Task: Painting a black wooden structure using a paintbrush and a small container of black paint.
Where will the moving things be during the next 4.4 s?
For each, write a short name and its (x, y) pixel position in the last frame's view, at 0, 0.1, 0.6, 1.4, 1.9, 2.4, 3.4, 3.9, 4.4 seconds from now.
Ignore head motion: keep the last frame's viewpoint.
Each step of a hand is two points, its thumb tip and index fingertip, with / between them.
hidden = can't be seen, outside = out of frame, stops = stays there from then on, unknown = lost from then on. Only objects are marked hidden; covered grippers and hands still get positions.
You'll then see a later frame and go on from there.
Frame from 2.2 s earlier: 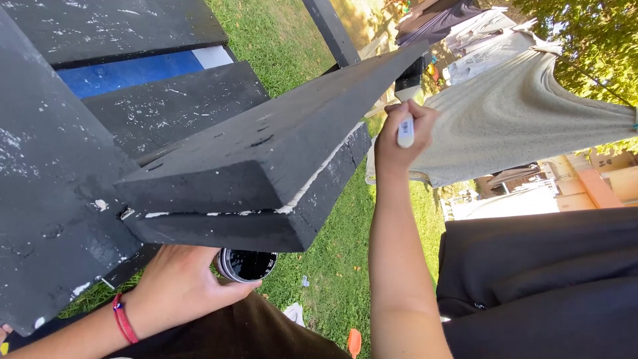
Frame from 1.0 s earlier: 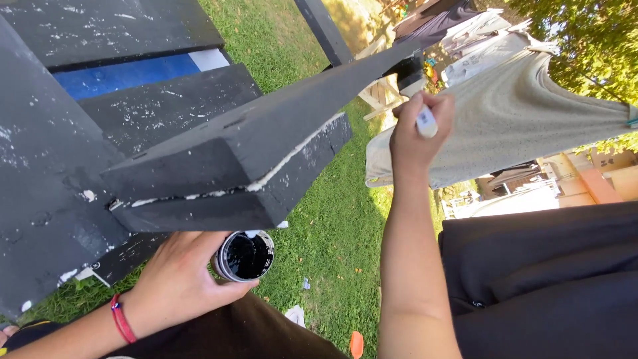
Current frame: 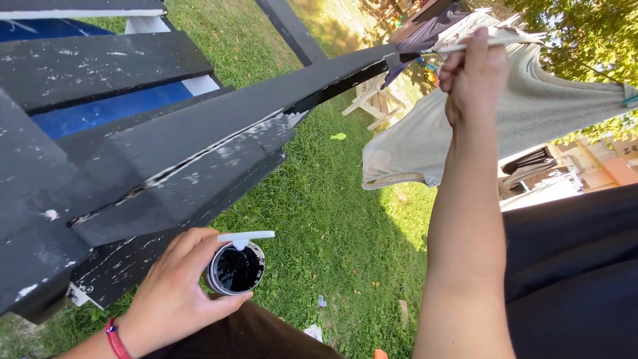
white-handled paintbrush: (461, 47) (448, 39) (427, 24) (425, 38) (428, 29) (432, 31) (426, 30) (410, 39) (386, 82)
small black paint jar with white flip lid: (235, 268) (238, 267) (232, 257) (224, 256) (224, 259) (220, 262) (219, 265) (227, 265) (231, 266)
left hand: (245, 296)/(236, 243) (250, 293)/(235, 242) (248, 282)/(225, 233) (244, 278)/(218, 234) (244, 282)/(215, 236) (241, 285)/(210, 239) (241, 289)/(214, 244) (246, 288)/(224, 243) (247, 291)/(228, 244)
right hand: (481, 30)/(455, 52) (464, 21)/(441, 40) (421, 17)/(422, 28) (430, 18)/(430, 31) (438, 1)/(429, 25) (432, 12)/(437, 28) (443, 3)/(429, 43) (412, 12)/(408, 56) (377, 89)/(373, 90)

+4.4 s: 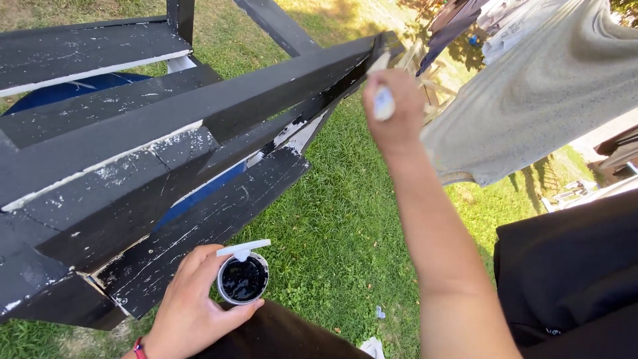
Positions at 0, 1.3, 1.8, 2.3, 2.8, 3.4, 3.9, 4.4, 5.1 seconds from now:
white-handled paintbrush: (380, 72) (357, 96) (387, 88) (386, 95) (422, 90) (431, 66) (401, 98) (373, 100) (351, 119)
right hand: (371, 81)/(367, 82) (348, 100)/(351, 113) (384, 92)/(383, 101) (381, 101)/(381, 110) (423, 93)/(427, 98) (439, 51)/(435, 57) (404, 95)/(401, 95) (372, 109)/(365, 113) (352, 121)/(349, 129)

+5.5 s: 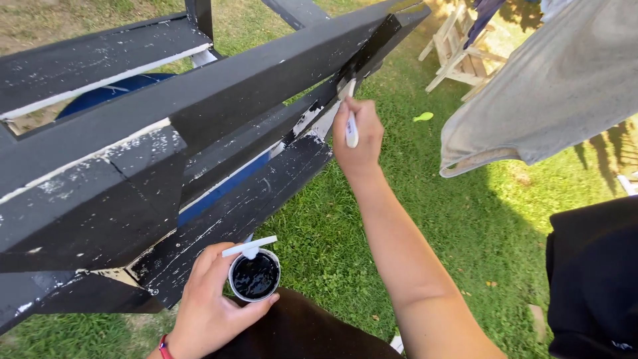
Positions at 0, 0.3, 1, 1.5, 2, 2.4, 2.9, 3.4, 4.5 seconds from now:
white-handled paintbrush: (349, 100) (350, 148) (356, 270) (339, 265) (425, 210) (405, 98) (390, 91) (363, 92) (385, 83)
small black paint jar with white flip lid: (253, 274) (254, 268) (292, 241) (294, 246) (277, 228) (265, 243) (257, 245) (262, 247) (251, 250)
left hand: (274, 297)/(249, 247) (275, 288)/(247, 240) (314, 245)/(284, 210) (307, 241)/(284, 216) (295, 246)/(271, 207) (286, 261)/(255, 218) (280, 262)/(248, 220) (284, 265)/(255, 220) (275, 266)/(243, 222)
right hand: (343, 106)/(342, 111) (346, 152)/(351, 148) (346, 279)/(347, 264) (321, 272)/(329, 253) (437, 227)/(440, 211) (403, 121)/(407, 102) (387, 108)/(391, 92) (363, 107)/(357, 91) (386, 100)/(389, 82)

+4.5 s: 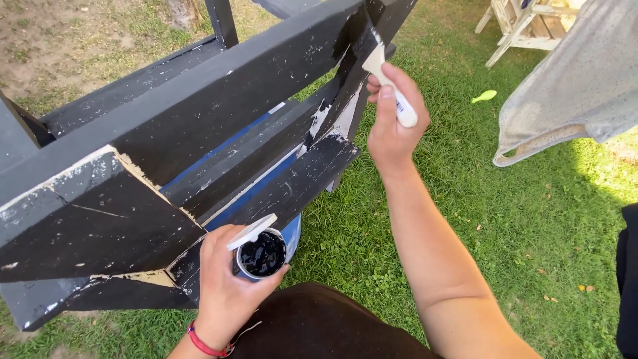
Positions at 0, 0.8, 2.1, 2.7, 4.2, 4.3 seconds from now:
white-handled paintbrush: (380, 70) (387, 74) (388, 56) (384, 62) (361, 109) (350, 99)
small black paint jar with white flip lid: (260, 253) (263, 253) (265, 257) (270, 258) (262, 264) (261, 267)
left hand: (284, 269)/(251, 227) (285, 269)/(254, 227) (288, 274)/(257, 232) (291, 277)/(262, 233) (284, 280)/(257, 237) (285, 282)/(255, 238)
right hand: (383, 88)/(383, 68) (395, 99)/(390, 78) (391, 78)/(391, 55) (380, 87)/(383, 67) (358, 127)/(358, 114) (346, 120)/(346, 106)

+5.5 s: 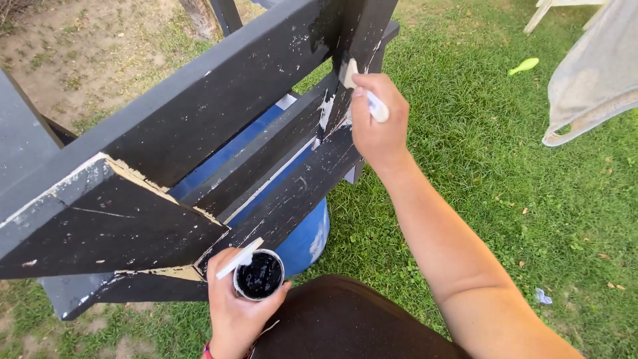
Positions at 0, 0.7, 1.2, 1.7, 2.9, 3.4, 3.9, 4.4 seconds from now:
white-handled paintbrush: (357, 84) (331, 110) (332, 153) (423, 248) (377, 217) (243, 157) (238, 154) (243, 174)
small black paint jar with white flip lid: (258, 274) (260, 272) (263, 265) (273, 248) (254, 255) (242, 326) (237, 327) (235, 322)
left hand: (286, 285)/(249, 250) (288, 282)/(253, 246) (291, 276)/(252, 239) (292, 257)/(256, 222) (281, 268)/(240, 231) (275, 324)/(224, 300) (272, 324)/(221, 300) (270, 320)/(221, 296)
right hand: (357, 90)/(350, 82) (334, 115)/(327, 105) (340, 167)/(332, 153) (446, 238)/(440, 239) (419, 227)/(410, 212) (270, 164)/(255, 157) (259, 158)/(247, 155) (260, 184)/(249, 180)

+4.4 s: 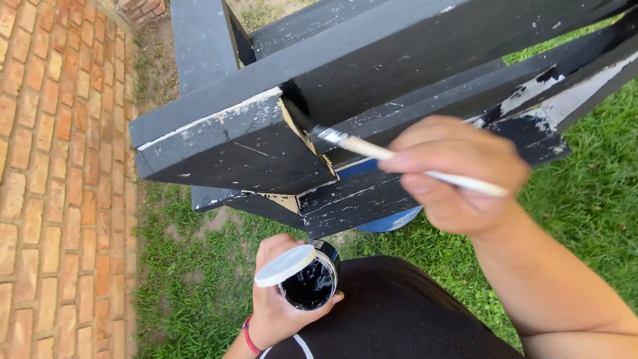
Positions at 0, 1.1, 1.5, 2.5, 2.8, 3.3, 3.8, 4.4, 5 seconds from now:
white-handled paintbrush: (391, 157) (414, 137) (415, 145) (373, 152) (410, 146) (367, 156) (362, 156) (387, 168) (382, 176)
left hand: (339, 296)/(306, 248) (330, 290)/(296, 246) (328, 287)/(296, 244) (330, 291)/(295, 244) (331, 288)/(296, 241) (333, 288)/(299, 239) (334, 288)/(298, 242) (329, 292)/(294, 244) (331, 297)/(296, 246)
right hand: (406, 178)/(395, 168) (448, 160)/(436, 144) (449, 169)/(423, 147) (401, 167)/(377, 155) (441, 156)/(420, 151) (392, 168)/(370, 162) (379, 180)/(367, 168) (408, 182)/(387, 172) (395, 185)/(383, 173)

